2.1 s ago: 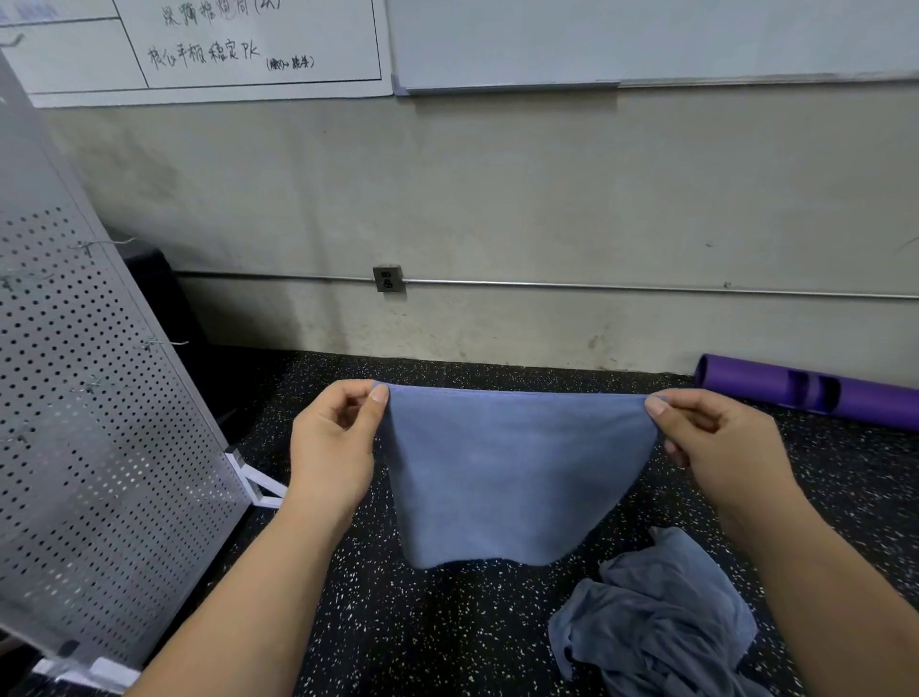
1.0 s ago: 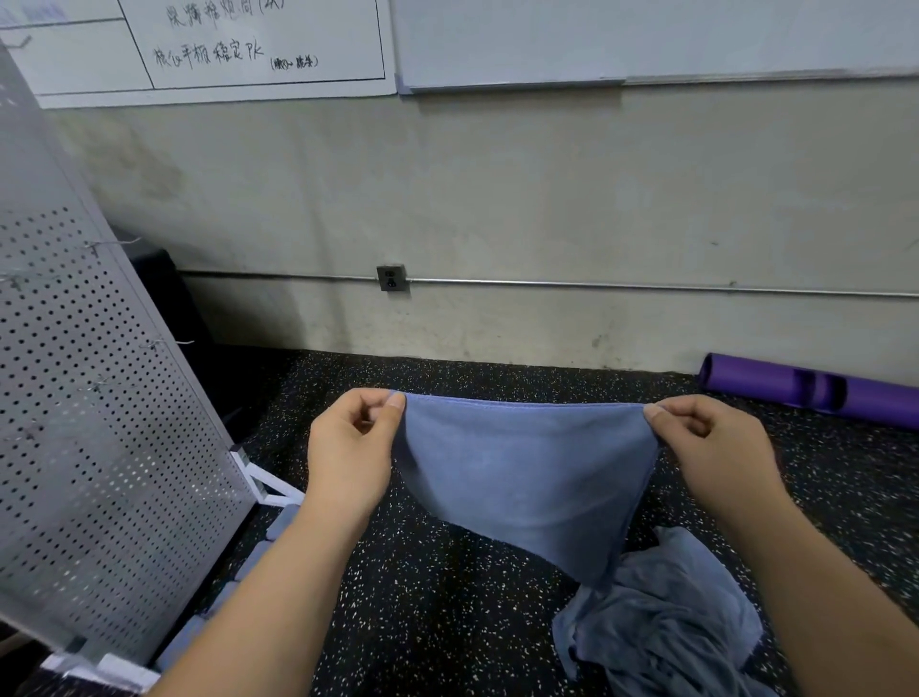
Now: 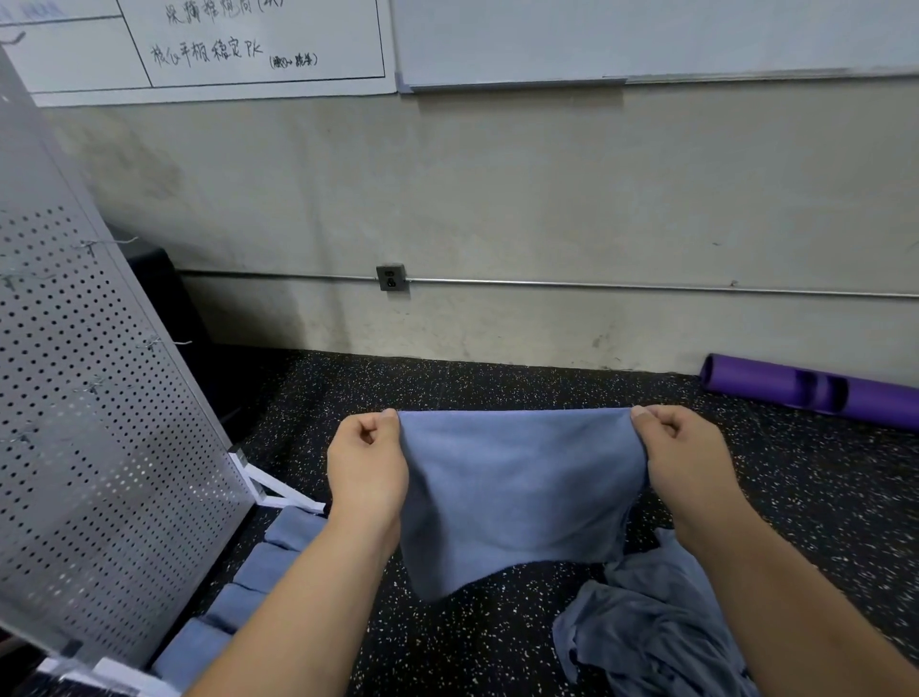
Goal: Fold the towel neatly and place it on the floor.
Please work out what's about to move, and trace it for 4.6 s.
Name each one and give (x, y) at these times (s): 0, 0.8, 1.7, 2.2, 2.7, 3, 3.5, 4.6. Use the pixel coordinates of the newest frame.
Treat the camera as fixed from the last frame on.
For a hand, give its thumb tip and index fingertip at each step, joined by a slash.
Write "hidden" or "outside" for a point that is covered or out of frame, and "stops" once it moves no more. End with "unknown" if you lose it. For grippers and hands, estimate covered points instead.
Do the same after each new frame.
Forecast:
blue towel: (517, 489) (518, 493) (524, 522) (525, 542) (519, 549) (519, 522) (548, 506) (515, 507)
left hand: (385, 409)/(393, 425) (485, 440)/(487, 445) (506, 463)/(510, 459) (508, 463)/(515, 463) (494, 470)/(517, 456) (475, 467)/(486, 437) (485, 466)/(482, 460) (476, 459)/(464, 453)
right hand: (640, 409)/(631, 414) (549, 442)/(552, 440) (523, 465)/(520, 458) (526, 462)/(517, 452) (511, 474)/(510, 448) (542, 449)/(537, 433) (589, 435)/(579, 421) (587, 437)/(579, 435)

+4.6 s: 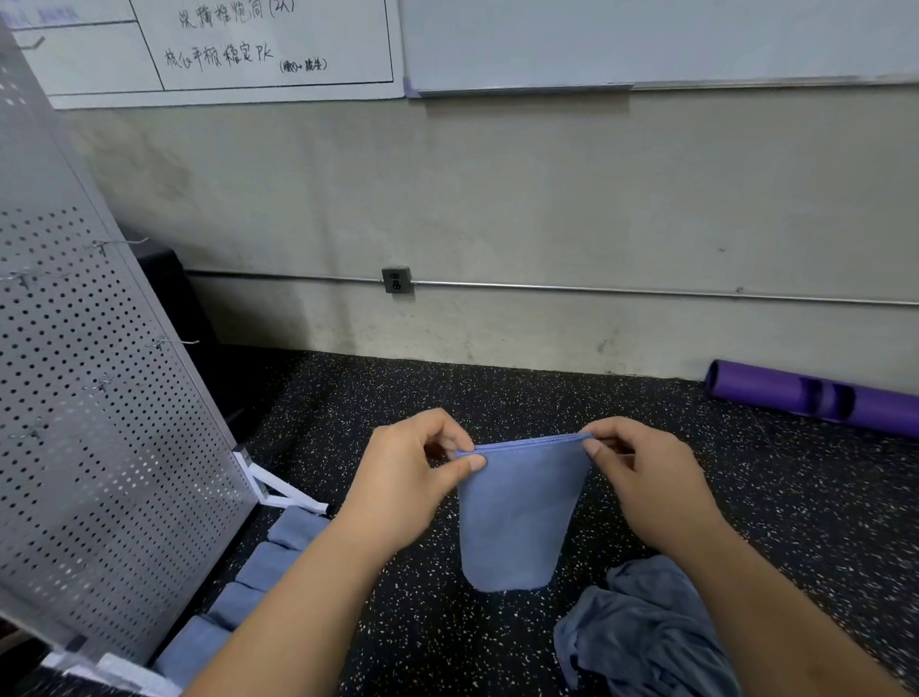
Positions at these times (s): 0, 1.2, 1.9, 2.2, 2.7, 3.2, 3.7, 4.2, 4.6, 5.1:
blue towel: (517, 510) (521, 488) (515, 496) (522, 498) (517, 502) (524, 490) (530, 511) (541, 485) (514, 516) (514, 480)
left hand: (479, 461)/(467, 455) (467, 430)/(466, 409) (448, 415)/(449, 395) (450, 418)/(467, 407) (455, 413)/(449, 393) (474, 416)/(480, 417) (495, 439)/(512, 448) (490, 432)/(508, 430) (469, 420)/(488, 419) (458, 411)/(474, 409)
right hand: (590, 441)/(581, 439) (596, 426)/(591, 419) (584, 432)/(584, 416) (584, 429)/(585, 416) (585, 417)/(581, 411) (594, 409)/(587, 407) (622, 411)/(612, 410) (609, 404)/(599, 405) (585, 409)/(596, 361) (557, 448)/(565, 381)

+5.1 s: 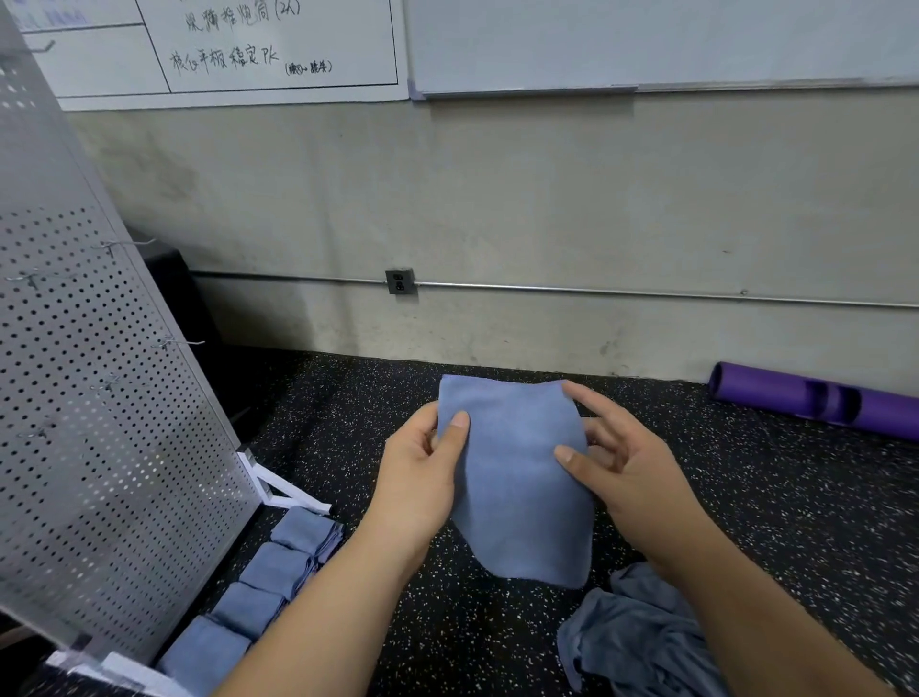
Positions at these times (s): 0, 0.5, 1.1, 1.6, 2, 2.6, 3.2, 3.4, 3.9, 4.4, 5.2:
blue towel: (520, 481) (522, 492) (524, 501) (547, 560) (494, 492) (463, 448) (461, 453) (460, 456) (459, 464) (460, 469) (469, 481)
left hand: (464, 412)/(480, 410) (471, 416)/(485, 413) (465, 418)/(472, 411) (516, 471)/(530, 460) (443, 416)/(450, 405) (341, 378)/(349, 374) (351, 379)/(358, 376) (357, 382)/(362, 379) (362, 387)/(370, 384) (358, 388)/(366, 388) (353, 399)/(363, 402)
right hand: (563, 449)/(571, 383) (580, 430)/(570, 415) (582, 426)/(590, 414) (526, 489)/(536, 464) (538, 525)/(561, 521) (574, 476)/(587, 463) (572, 498)/(582, 487) (573, 503)/(579, 483) (574, 507)/(584, 496) (572, 506)/(591, 510) (598, 469)/(583, 469)

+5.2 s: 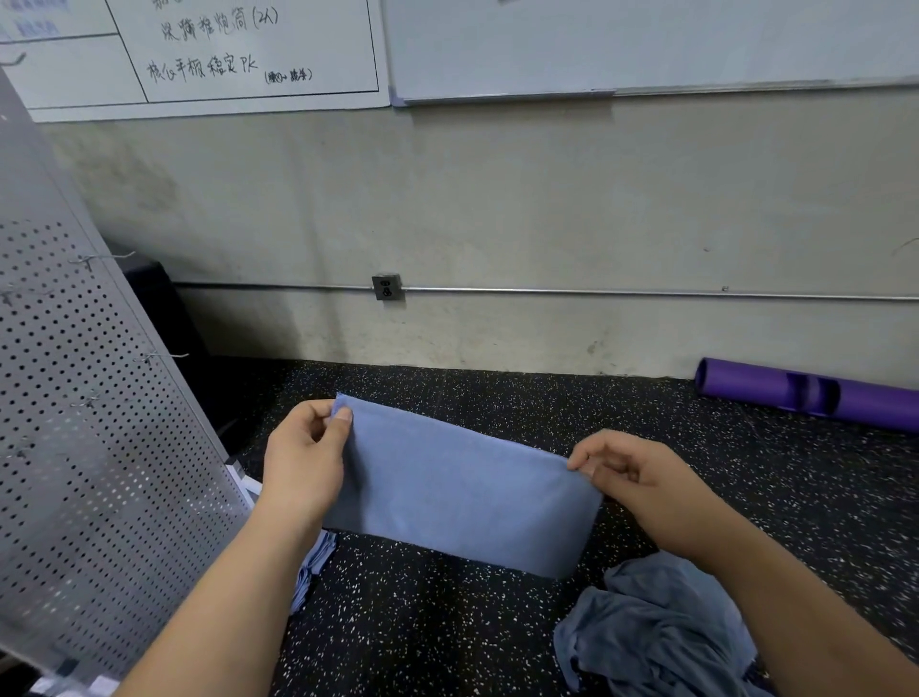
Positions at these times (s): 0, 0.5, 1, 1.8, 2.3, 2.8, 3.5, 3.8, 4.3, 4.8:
blue towel: (459, 486) (471, 480) (502, 469) (510, 474) (514, 477) (514, 484) (525, 472) (518, 466) (517, 472) (518, 462)
left hand: (341, 408)/(351, 411) (340, 403)/(348, 407) (375, 403)/(386, 410) (375, 401)/(380, 405) (403, 441)/(412, 424) (403, 463)/(408, 432) (408, 473)/(414, 442) (398, 458)/(405, 450) (399, 440)/(403, 441) (411, 463)/(411, 424)
right hand: (586, 468)/(572, 470) (592, 466)/(585, 453) (632, 431)/(623, 425) (635, 415)/(631, 415) (619, 439)/(602, 423) (618, 470)/(610, 452) (636, 479)/(623, 437) (633, 464)/(620, 452) (626, 449)/(614, 446) (628, 459)/(624, 425)

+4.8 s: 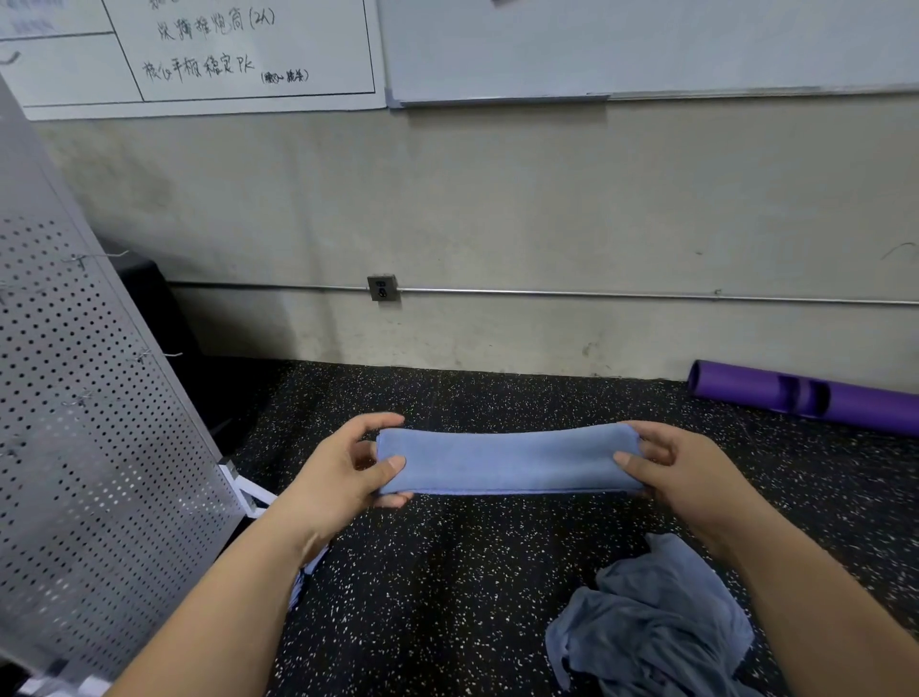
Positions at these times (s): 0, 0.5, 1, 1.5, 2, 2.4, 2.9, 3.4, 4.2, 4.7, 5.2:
blue towel: (508, 461) (514, 498) (533, 539) (535, 512) (529, 491) (537, 508) (516, 509) (509, 516) (530, 510) (509, 477) (421, 497)
left hand: (402, 463)/(403, 424) (473, 564)/(487, 524) (539, 484)/(542, 478) (545, 517)/(545, 491) (521, 481)/(485, 395) (522, 501)/(506, 417) (499, 508)/(493, 431) (492, 496)/(493, 448) (514, 506)/(505, 486) (507, 489)/(483, 435) (416, 503)/(377, 469)
right hand: (617, 459)/(614, 426) (550, 435)/(548, 388) (534, 437)/(541, 394) (555, 411)/(569, 359) (566, 418)/(568, 367) (536, 465)/(528, 418) (526, 503)/(519, 430) (520, 499)/(512, 451) (534, 459)/(526, 436) (522, 466)/(528, 435) (432, 507)/(435, 477)

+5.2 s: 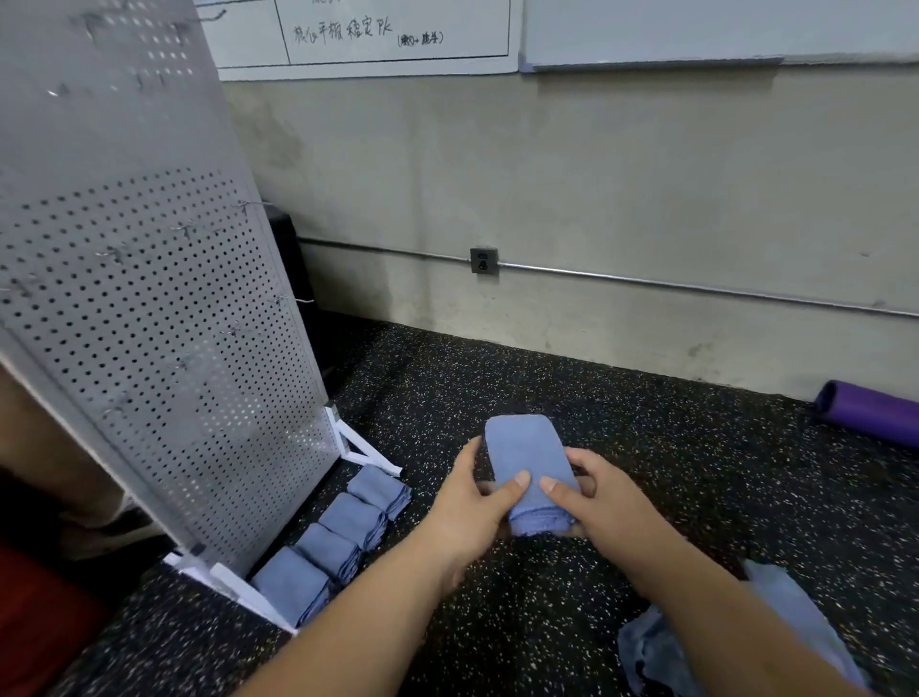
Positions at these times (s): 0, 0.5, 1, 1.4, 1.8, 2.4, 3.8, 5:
blue towel: (530, 471) (382, 533) (327, 544) (319, 533) (322, 542) stops
crumpled blue towel: (668, 654) (668, 654) (668, 654) (668, 654) (668, 654) (668, 654) (668, 654) (745, 676)
left hand: (529, 476)/(487, 436) (381, 553)/(345, 523) (326, 554)/(292, 551) (316, 564)/(282, 550) (318, 571)/(283, 557) (327, 579)/(296, 554) outside/(628, 644) (670, 604)/(653, 543)
right hand: (544, 483)/(547, 454) (391, 544)/(388, 500) (335, 559)/(334, 533) (329, 545)/(322, 521) (342, 556)/(328, 533) (355, 555)/(333, 535) outside/(707, 693) (758, 587)/(743, 571)

